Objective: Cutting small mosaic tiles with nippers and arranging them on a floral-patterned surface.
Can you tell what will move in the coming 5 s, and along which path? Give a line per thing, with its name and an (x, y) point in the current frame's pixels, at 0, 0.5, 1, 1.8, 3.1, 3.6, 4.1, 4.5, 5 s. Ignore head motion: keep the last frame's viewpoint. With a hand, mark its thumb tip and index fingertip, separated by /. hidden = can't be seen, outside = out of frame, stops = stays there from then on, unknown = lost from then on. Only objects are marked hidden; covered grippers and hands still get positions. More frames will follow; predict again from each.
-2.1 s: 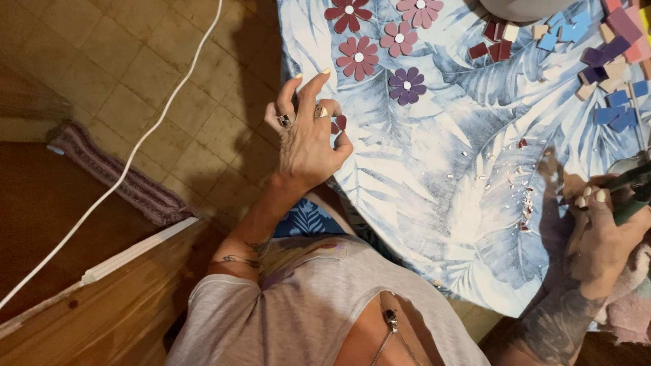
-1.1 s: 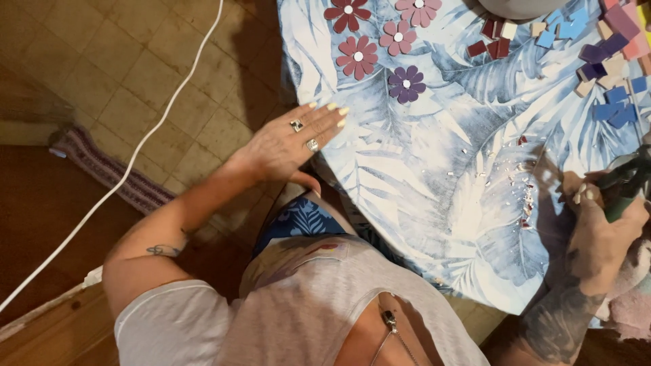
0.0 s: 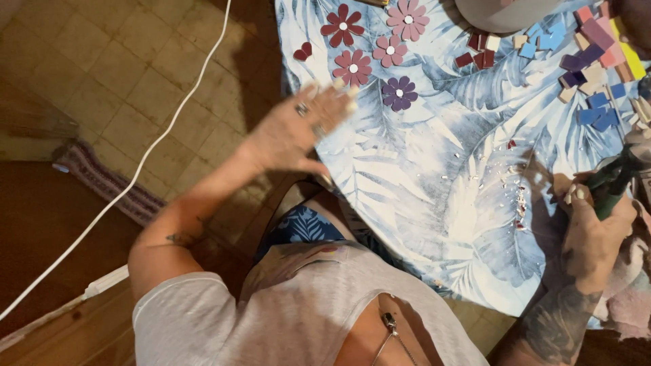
green-handled tile nippers: (612, 179) (633, 184) outside outside outside (577, 172) (556, 168) (552, 167) (548, 168)
small dark red tile piece: (464, 60) (464, 60) (464, 60) hidden (532, 112) (547, 136) (548, 138) (549, 141) (549, 146)
left hand: (331, 175)/(352, 110) (444, 196)/(432, 135) (562, 233)/(580, 176) (460, 74)/(487, 33) (532, 120)/(544, 113) (551, 143)/(557, 135) (557, 139)/(564, 126) (555, 143)/(566, 132) (555, 147)/(565, 139)
right hand: (580, 190)/(581, 177) (599, 193)/(590, 187) (624, 208)/(605, 197) (604, 195)/(606, 185) (602, 178)/(589, 169) (579, 197)/(583, 178) (567, 197)/(584, 172) (561, 193)/(577, 172) (560, 189)/(570, 182)

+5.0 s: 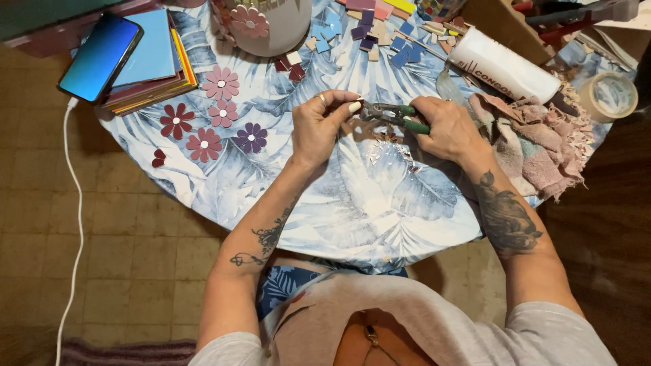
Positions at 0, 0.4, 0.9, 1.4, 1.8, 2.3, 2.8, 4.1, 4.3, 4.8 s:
left hand: (356, 106)/(357, 96) (357, 106)/(357, 96) (356, 105)/(357, 96) (357, 108)/(360, 98) (356, 106)/(358, 96) (356, 107)/(359, 99) (357, 108)/(361, 101) (357, 112)/(361, 106) (353, 111)/(356, 106) (350, 114)/(357, 110)

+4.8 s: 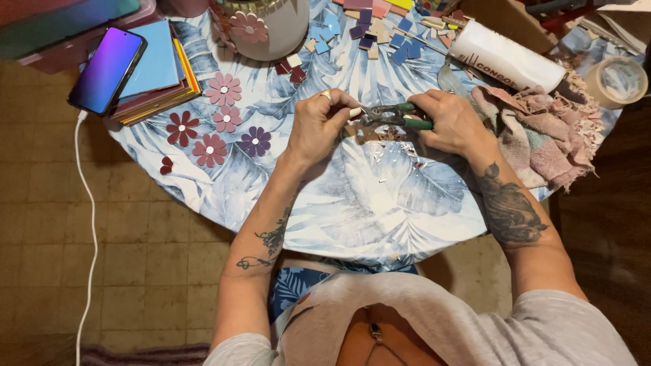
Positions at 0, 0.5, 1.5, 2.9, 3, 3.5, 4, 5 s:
left hand: (350, 111)/(357, 107) (358, 109)/(362, 99) (352, 109)/(360, 101) (352, 106)/(347, 121) (353, 108)/(347, 121) (356, 108)/(350, 121) (359, 109)/(361, 123) (359, 119)/(351, 130)
right hand: (410, 121)/(410, 103) (412, 120)/(415, 113) (414, 119)/(413, 105) (408, 122)/(405, 105) (408, 123)/(404, 105) (409, 124)/(407, 110) (412, 127)/(415, 117) (409, 128)/(411, 118)

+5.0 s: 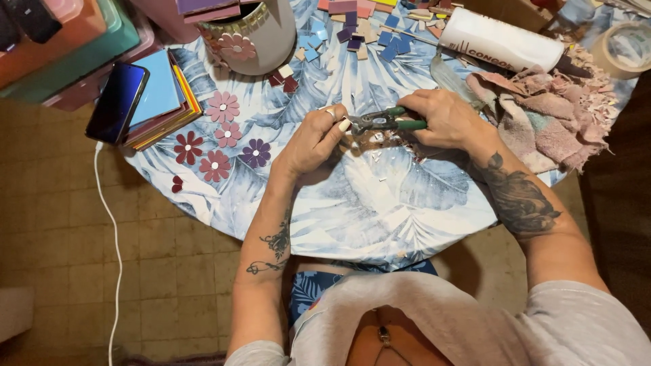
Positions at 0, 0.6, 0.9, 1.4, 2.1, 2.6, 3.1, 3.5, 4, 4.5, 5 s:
left hand: (346, 121)/(341, 132) (332, 108)/(340, 125) (340, 110)/(343, 124) (340, 109)/(344, 125) (339, 113)/(341, 127) (342, 117)/(341, 128) (342, 110)/(343, 128) (339, 111)/(344, 129) (343, 113)/(343, 126) (347, 107)/(348, 127) (342, 113)/(342, 129)
right hand: (402, 123)/(403, 113) (401, 123)/(404, 115) (403, 121)/(401, 110) (404, 118)/(401, 106) (401, 119)/(399, 105) (402, 123)/(398, 105) (405, 119)/(404, 109) (404, 116)/(405, 105) (404, 118)/(400, 104) (403, 117)/(408, 110) (402, 117)/(401, 100)

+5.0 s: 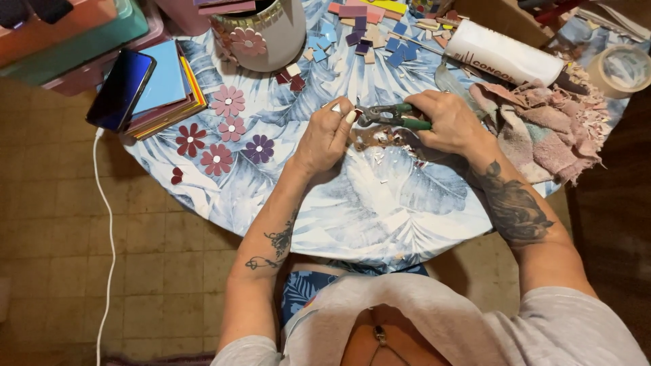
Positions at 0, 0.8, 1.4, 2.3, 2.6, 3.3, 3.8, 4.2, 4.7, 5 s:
green-handled tile nippers: (390, 115) (390, 118) (390, 119) (392, 117) (392, 117) (392, 114) (392, 115) (389, 114) (389, 114) (403, 95)
small dark red tile piece: (356, 113) (359, 114) (361, 114) (360, 115) (361, 116) (356, 114) (359, 112) (357, 108) (355, 107) (338, 97)
left hand: (352, 112)/(349, 128) (354, 112)/(351, 126) (358, 112)/(356, 126) (356, 115)/(354, 128) (357, 117)/(355, 129) (358, 128)/(354, 124) (353, 115)/(355, 123) (351, 107)/(355, 122) (349, 107)/(353, 122) (338, 99)/(333, 103)
right hand: (407, 121)/(407, 104) (409, 128)/(414, 119) (411, 129)/(419, 122) (411, 124)/(408, 104) (411, 124)/(407, 106) (409, 122)/(416, 117) (411, 121)/(413, 113) (408, 123)/(404, 103) (409, 120)/(407, 110) (420, 112)/(413, 95)

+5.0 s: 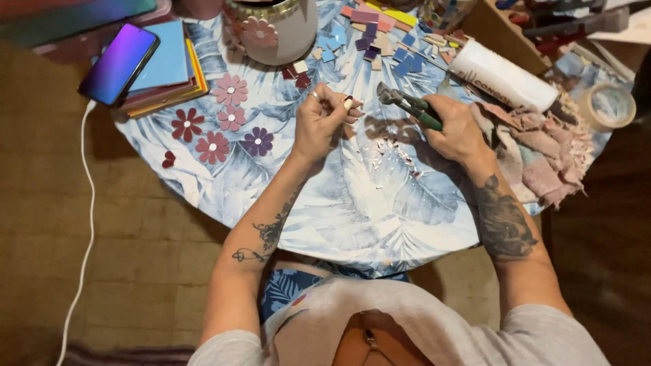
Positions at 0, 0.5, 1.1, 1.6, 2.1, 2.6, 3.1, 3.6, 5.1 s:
green-handled tile nippers: (409, 105) (407, 106) (405, 107) (403, 107) (396, 116) (394, 118) stops
small dark red tile piece: (349, 99) (341, 92) (345, 97) (342, 99) (356, 105) (361, 107) stops
left hand: (348, 101)/(343, 104) (345, 106)/(342, 77) (340, 103)/(348, 83) (340, 102)/(347, 85) (354, 106)/(355, 94) (360, 110)/(361, 97) (343, 95)/(356, 99) (354, 108)/(353, 123) (357, 111)/(354, 126)
right hand: (424, 123)/(419, 106) (421, 122)/(416, 104) (420, 123)/(416, 106) (419, 123)/(414, 104) (415, 131)/(409, 111) (416, 134)/(408, 111) (410, 131)/(409, 122) (409, 134)/(404, 118) (408, 130)/(406, 117)

